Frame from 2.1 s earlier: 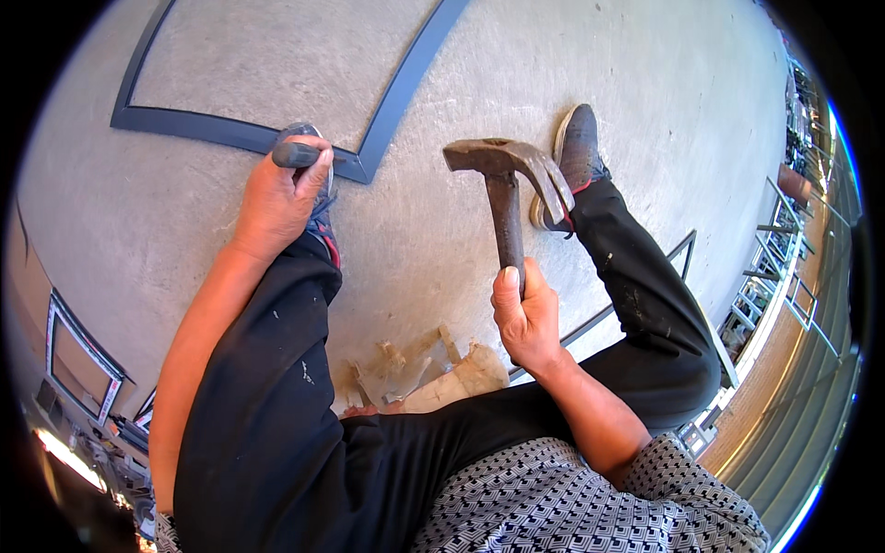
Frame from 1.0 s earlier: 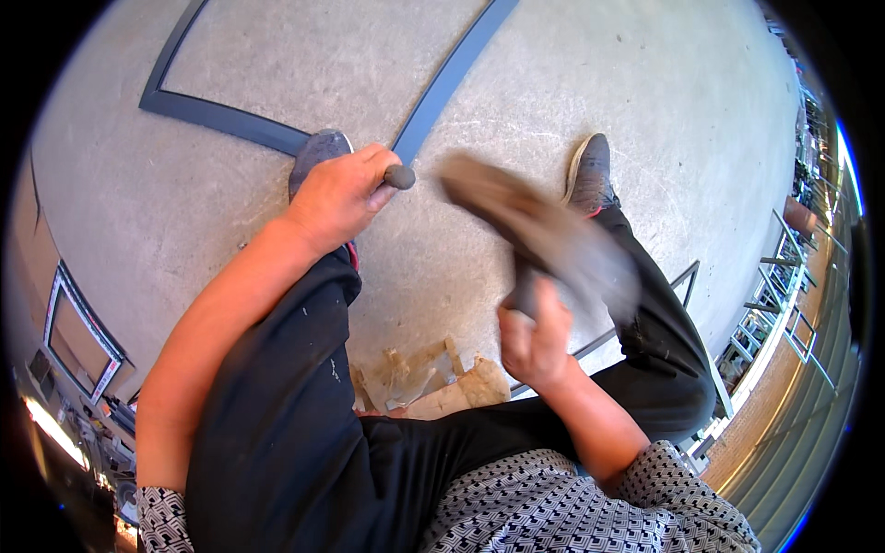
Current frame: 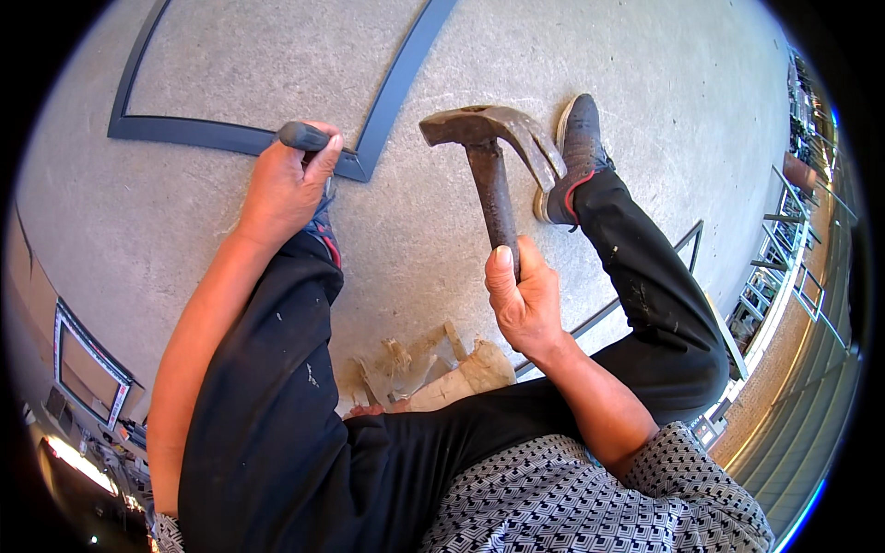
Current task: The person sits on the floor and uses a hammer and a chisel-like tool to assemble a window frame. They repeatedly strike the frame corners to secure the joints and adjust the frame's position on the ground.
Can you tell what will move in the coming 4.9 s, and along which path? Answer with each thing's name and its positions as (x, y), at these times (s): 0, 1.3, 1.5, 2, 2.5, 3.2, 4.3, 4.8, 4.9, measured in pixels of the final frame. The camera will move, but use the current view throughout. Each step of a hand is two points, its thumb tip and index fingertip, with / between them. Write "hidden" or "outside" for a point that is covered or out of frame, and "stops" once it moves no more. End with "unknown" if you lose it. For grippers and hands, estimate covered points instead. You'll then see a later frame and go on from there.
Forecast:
claw hammer: (492, 185) (577, 166) (480, 203) (508, 173) (494, 174) (683, 178) (478, 219) (458, 215) (458, 215)
black-handled screwdriver: (314, 141) (376, 144) (379, 146) (321, 132) (335, 134) (383, 138) (178, 177) (211, 208) (220, 206)
left hand: (338, 142)/(334, 141) (384, 157)/(376, 150) (388, 159)/(378, 154) (344, 134)/(339, 135) (356, 137)/(351, 133) (388, 151)/(383, 144) (193, 161)/(198, 166) (225, 193)/(227, 205) (232, 194)/(234, 205)
right hand: (491, 252)/(494, 271) (536, 281)/(527, 278) (482, 264)/(504, 268) (503, 243)/(510, 260) (495, 245)/(501, 262) (557, 283)/(547, 272) (462, 241)/(472, 253) (412, 135)/(397, 110) (404, 120)/(381, 100)

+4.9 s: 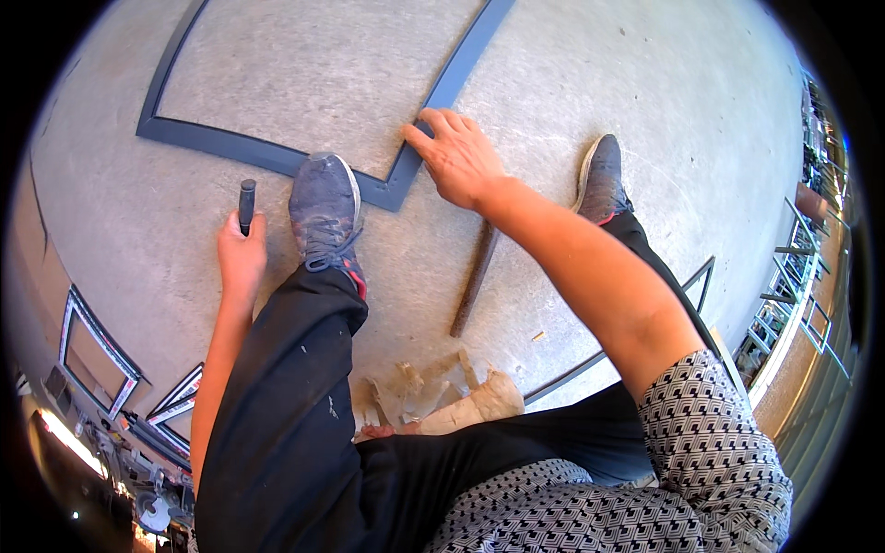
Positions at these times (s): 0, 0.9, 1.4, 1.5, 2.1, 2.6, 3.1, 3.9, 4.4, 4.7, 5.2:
black-handled screwdriver: (245, 221) (250, 227) (234, 218) (228, 213) (217, 222) (228, 213) (229, 202) (219, 206) stops
dark gray window frame: (318, 62) (313, 42) outside outside (343, 34) (342, 41) (328, 51) (297, 83) (278, 82) stops
left hand: (257, 211)/(258, 221) (262, 216)/(263, 227) (246, 206)/(249, 214) (241, 200)/(242, 209) (230, 203)/(234, 212) (241, 202)/(228, 197) (251, 199)/(234, 165) (243, 209)/(225, 186) (237, 212)/(217, 195) (238, 212)/(218, 197) (235, 203)/(216, 188)
right hand: (433, 153)/(411, 131) (445, 134)/(430, 120) (402, 93)/(384, 67) (367, 106)/(357, 78) (272, 180)/(279, 164) (471, 80)/(501, 78) (445, 113)/(476, 108) (419, 133)/(429, 133) (416, 123)/(414, 118) (425, 130)/(414, 119) (422, 138)/(413, 129)

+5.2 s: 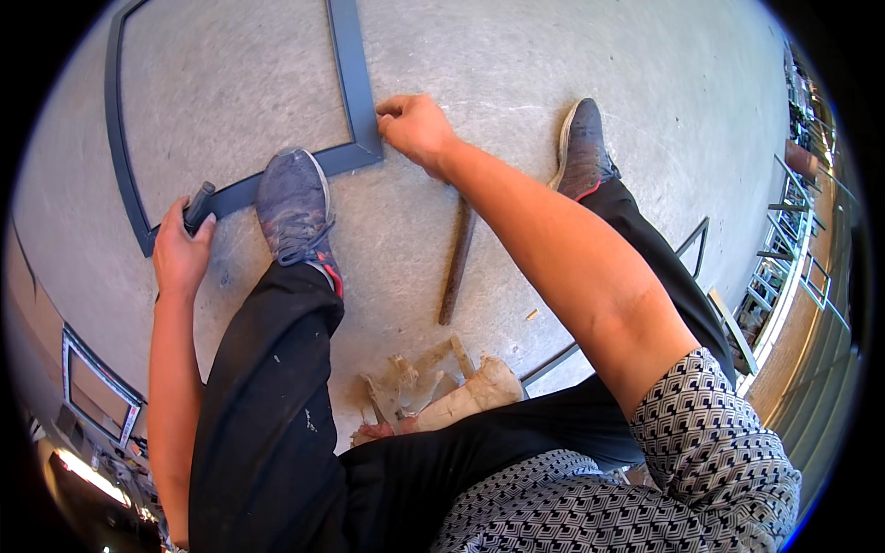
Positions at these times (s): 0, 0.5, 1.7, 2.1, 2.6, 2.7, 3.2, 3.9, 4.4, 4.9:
claw hammer: (460, 246) (460, 246) (423, 196) (423, 197) (424, 198) (423, 199) (430, 197) (469, 187) (466, 191) (469, 181)
black-handled screwdriver: (191, 223) (169, 157) (288, 164) (292, 164) (299, 161) (299, 162) (322, 150) (311, 141) (315, 140) (323, 143)
left hand: (206, 214)/(186, 202) (173, 132)/(193, 140) (315, 160)/(311, 153) (323, 158)/(319, 151) (330, 156)/(325, 150) (330, 157)/(325, 150) (349, 152)/(344, 147) (338, 141)/(332, 138) (341, 142)/(336, 140) (349, 144)/(342, 142)
right hand: (388, 122)/(379, 114) (457, 223)/(470, 224) (405, 212)/(420, 213) (407, 214)/(424, 212) (407, 214)/(424, 212) (407, 213)/(424, 212) (413, 202)/(416, 214) (446, 206)/(460, 210) (443, 214)/(458, 219) (447, 217)/(464, 221)

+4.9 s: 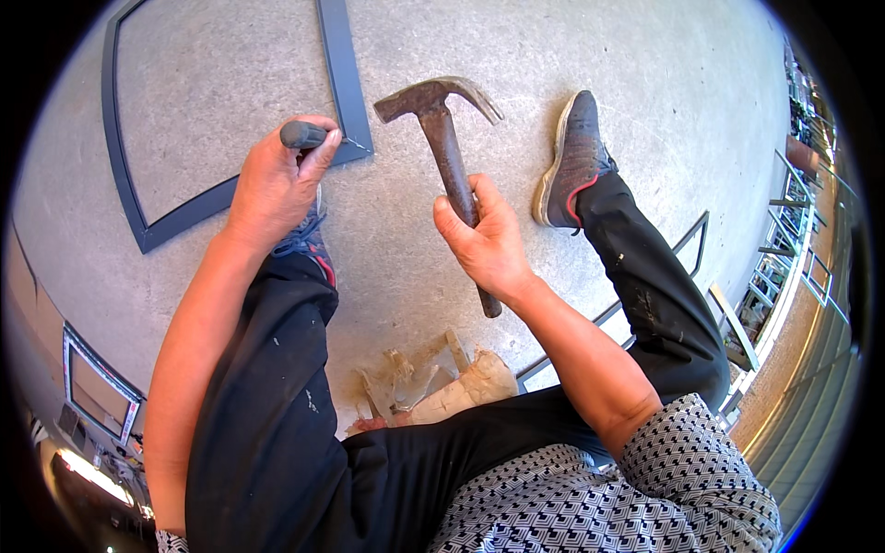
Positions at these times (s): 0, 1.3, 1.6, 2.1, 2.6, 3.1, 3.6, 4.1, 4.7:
claw hammer: (452, 169) (486, 137) (452, 180) (509, 171) (495, 171) (492, 161) (459, 170) (507, 168) (495, 165)
black-handled screwdriver: (312, 137) (344, 136) (354, 139) (296, 137) (298, 137) (320, 136) (338, 134) (300, 125) (311, 122)
left hand: (337, 137)/(331, 135) (360, 144)/(354, 138) (371, 145)/(360, 141) (319, 134)/(315, 135) (323, 135)/(317, 138) (343, 138)/(335, 134) (354, 143)/(343, 141) (324, 119)/(321, 125) (335, 122)/(328, 124)
right hand: (436, 208)/(454, 211) (483, 207)/(484, 201) (481, 234)/(503, 219) (503, 222)/(512, 235) (490, 221)/(502, 236) (489, 221)/(502, 231) (466, 234)/(492, 231) (501, 211)/(507, 233) (492, 211)/(500, 234)

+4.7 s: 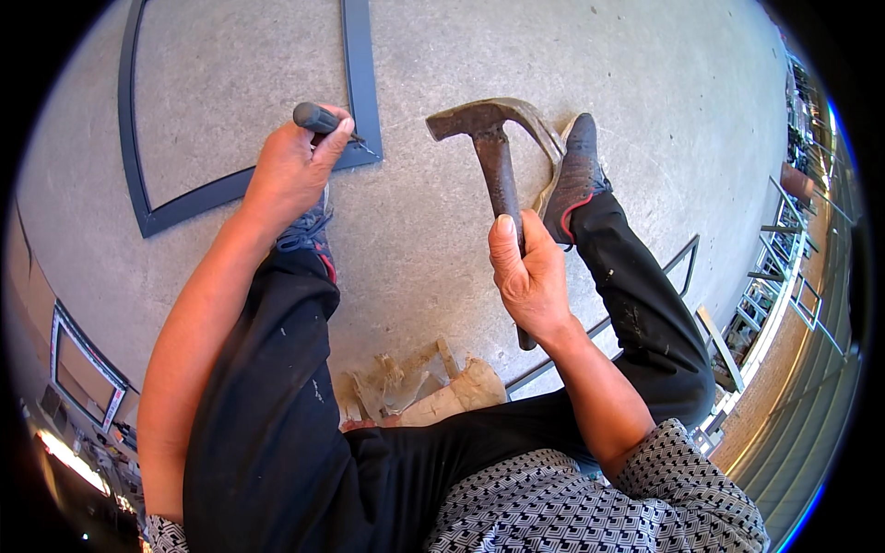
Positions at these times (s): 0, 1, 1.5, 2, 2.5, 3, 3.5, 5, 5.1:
claw hammer: (499, 180) (513, 148) (477, 161) (500, 163) (497, 162) (495, 156) (496, 168) (452, 239) (452, 239)
black-handled screwdriver: (326, 124) (348, 124) (365, 123) (325, 113) (337, 113) (340, 115) (375, 124) (193, 226) (191, 223)
left hand: (350, 126)/(342, 128) (371, 133)/(362, 131) (378, 136)/(367, 136) (348, 114)/(339, 119) (357, 116)/(351, 119) (361, 119)/(355, 120) (385, 135)/(376, 131) (197, 183)/(203, 205) (192, 183)/(199, 203)
right hand: (494, 223)/(499, 246) (507, 208)/(513, 219) (477, 228)/(503, 231) (495, 216)/(509, 231) (491, 217)/(508, 232) (490, 213)/(507, 227) (475, 230)/(505, 220) (413, 174)/(426, 181) (400, 146)/(413, 153)

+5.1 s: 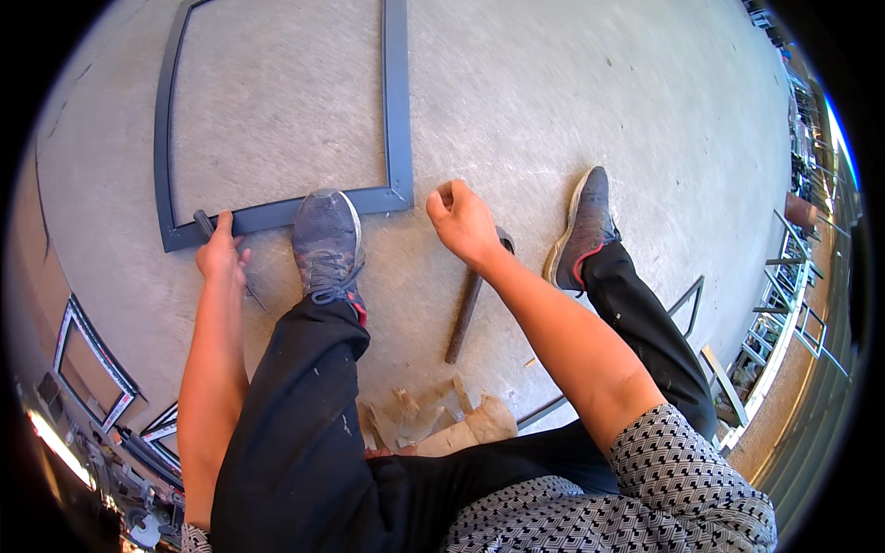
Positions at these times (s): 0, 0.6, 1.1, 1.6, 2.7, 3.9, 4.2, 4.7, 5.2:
black-handled screwdriver: (221, 246) (214, 235) (198, 211) (191, 222) (270, 239) (213, 219) (217, 240) (227, 252) (230, 253)
dark gray window frame: (279, 100) (272, 78) (258, 74) (264, 105) (281, 109) (261, 98) (264, 122) (262, 130) (263, 138)
left hand: (226, 207)/(231, 227) (214, 196)/(219, 213) (202, 175)/(214, 188) (217, 198)/(212, 211) (293, 244)/(272, 212) (224, 230)/(222, 198) (229, 247)/(223, 218) (246, 236)/(233, 252) (239, 214)/(248, 241)
right hand: (431, 195)/(441, 202) (384, 115)/(392, 133) (357, 140)/(367, 153) (332, 167)/(333, 180) (325, 189)/(323, 203) (397, 118)/(417, 132) (390, 172)/(410, 180) (377, 162)/(403, 165) (373, 165)/(403, 159)

